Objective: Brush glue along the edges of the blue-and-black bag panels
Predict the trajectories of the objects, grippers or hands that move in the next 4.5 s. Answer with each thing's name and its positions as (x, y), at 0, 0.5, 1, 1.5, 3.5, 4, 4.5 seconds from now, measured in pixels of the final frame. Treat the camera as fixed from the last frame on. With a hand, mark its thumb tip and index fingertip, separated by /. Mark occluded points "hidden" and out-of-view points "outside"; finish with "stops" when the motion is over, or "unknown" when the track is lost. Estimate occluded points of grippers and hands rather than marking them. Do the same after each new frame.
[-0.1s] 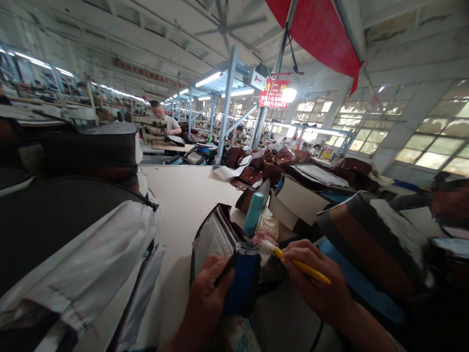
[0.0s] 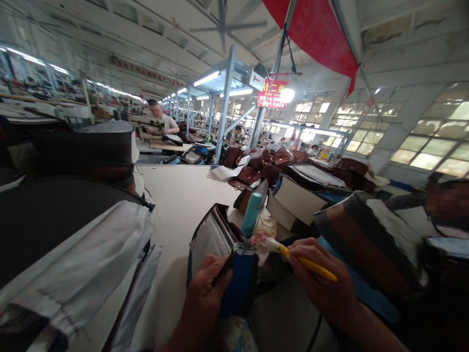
yellow-handled glue brush: (296, 258) (297, 260) (296, 257) (280, 263) hidden hidden (336, 292)
blue-and-black bag with pink panel: (224, 258) (223, 258) (228, 261) (230, 264) hidden hidden (237, 281)
left hand: (233, 269)/(238, 263) (233, 275)/(239, 258) (246, 286)/(253, 272) (249, 293)/(258, 280) unknown
right hand: (293, 261)/(288, 258) (292, 264)/(287, 258) (285, 261)/(279, 265) (277, 266)/(279, 275) unknown

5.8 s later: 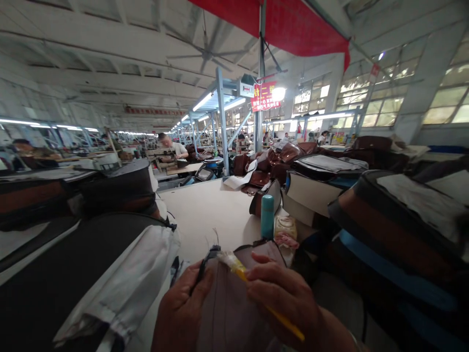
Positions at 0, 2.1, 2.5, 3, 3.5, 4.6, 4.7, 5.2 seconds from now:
yellow-handled glue brush: (259, 295) (364, 251) (333, 260) (309, 256) hidden (272, 263) (282, 250) (277, 257)
blue-and-black bag with pink panel: (234, 298) hidden (267, 292) (255, 283) (231, 290) (219, 288) (220, 290) (225, 292)
right hand: (259, 294)/(248, 294) (376, 253)/(379, 256) (349, 265)/(348, 265) (318, 259)/(316, 261) unknown

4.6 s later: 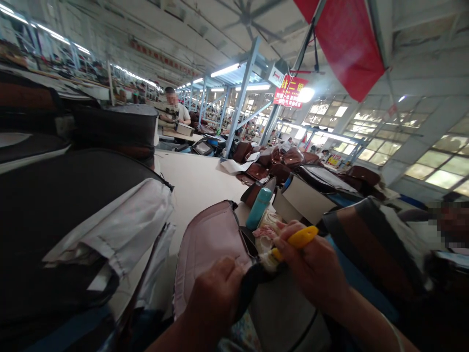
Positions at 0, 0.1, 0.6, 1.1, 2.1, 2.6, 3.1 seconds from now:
yellow-handled glue brush: (287, 246) (303, 237) (295, 242) (295, 240) (293, 282) (258, 288) (268, 224)
blue-and-black bag with pink panel: (215, 256) (218, 258) (224, 261) (228, 262) (242, 272) (231, 271) (239, 284)
left hand: (242, 278)/(249, 273) (244, 271)/(250, 272) (246, 269)/(248, 275) (248, 267)/(253, 271) (230, 251)/(225, 240) (220, 254)/(214, 243) (229, 257)/(235, 257)
right hand: (279, 242)/(279, 247) (293, 233)/(292, 237) (281, 248)/(282, 248) (284, 245)/(286, 247) (303, 252)/(299, 260) (267, 265)/(260, 273) (272, 210)/(268, 217)

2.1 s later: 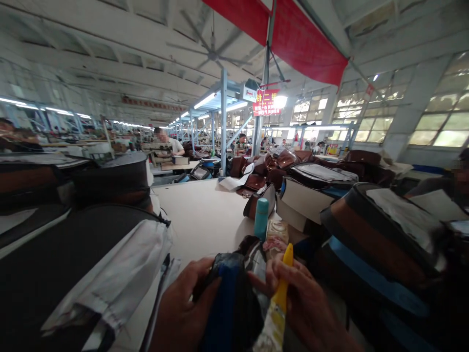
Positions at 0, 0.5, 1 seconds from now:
yellow-handled glue brush: (279, 298) (242, 314) (247, 244)
blue-and-black bag with pink panel: (234, 298) (220, 300) (231, 312)
left hand: (219, 279)/(215, 268) (211, 283)/(206, 273) (217, 285)/(226, 284)
right hand: (285, 264)/(284, 273) (249, 287)/(246, 296) (246, 229)/(247, 235)

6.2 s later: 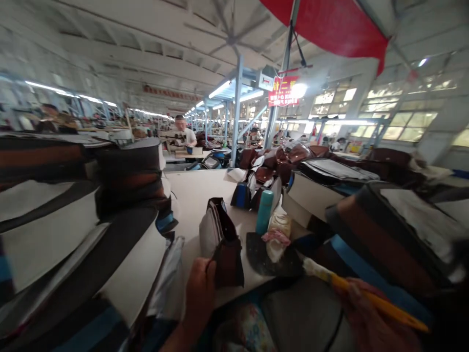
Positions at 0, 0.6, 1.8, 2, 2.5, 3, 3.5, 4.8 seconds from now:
yellow-handled glue brush: (355, 291) (283, 239) (298, 258) (294, 235) (273, 239) (272, 242) (252, 238) (278, 232)
left hand: (212, 261)/(213, 269) (216, 283)/(209, 266) (227, 257)/(232, 243) (232, 254)/(236, 241) (229, 248)/(232, 235) (229, 257)/(228, 244) (227, 257)/(229, 245) (237, 269)/(246, 254)
right hand: (353, 289)/(346, 282) (275, 238)/(277, 239) (293, 252)/(295, 254) (289, 235)/(290, 231) (269, 241)/(262, 235) (262, 243)/(256, 235) (251, 239)/(245, 235) (265, 235)/(263, 240)

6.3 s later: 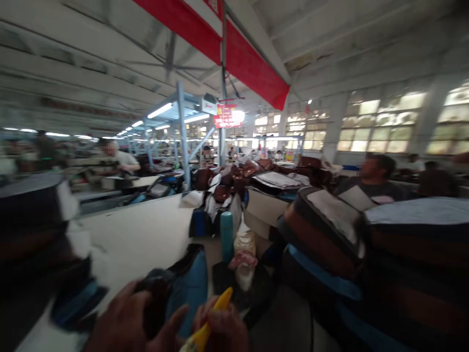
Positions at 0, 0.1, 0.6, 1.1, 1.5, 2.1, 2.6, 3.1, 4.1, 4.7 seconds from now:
yellow-handled glue brush: (208, 325) (188, 348) (206, 287) (194, 283) (235, 267) (332, 279) (273, 292) (262, 297) (232, 265) (229, 276)
black-and-brown bag with light blue panel: (176, 293) (171, 305) (169, 328) (165, 339) (168, 336) (201, 325) (185, 321) (178, 308) (178, 313) (168, 315)
left hand: (186, 305)/(164, 293) (160, 316)/(139, 310) (155, 317)/(157, 317) (153, 315)/(152, 321) (146, 309)/(143, 312) (177, 251)/(177, 249) (133, 329)/(164, 304) (193, 342)/(198, 336) (182, 345)/(177, 321) outside/(172, 324)
right hand: (215, 311)/(207, 320) (201, 324)/(199, 329) (201, 283)/(200, 282) (185, 289)/(180, 288) (225, 267)/(224, 267) (330, 277)/(328, 273) (275, 285)/(276, 285) (254, 293)/(260, 290) (223, 259)/(227, 265) (209, 275)/(213, 276)

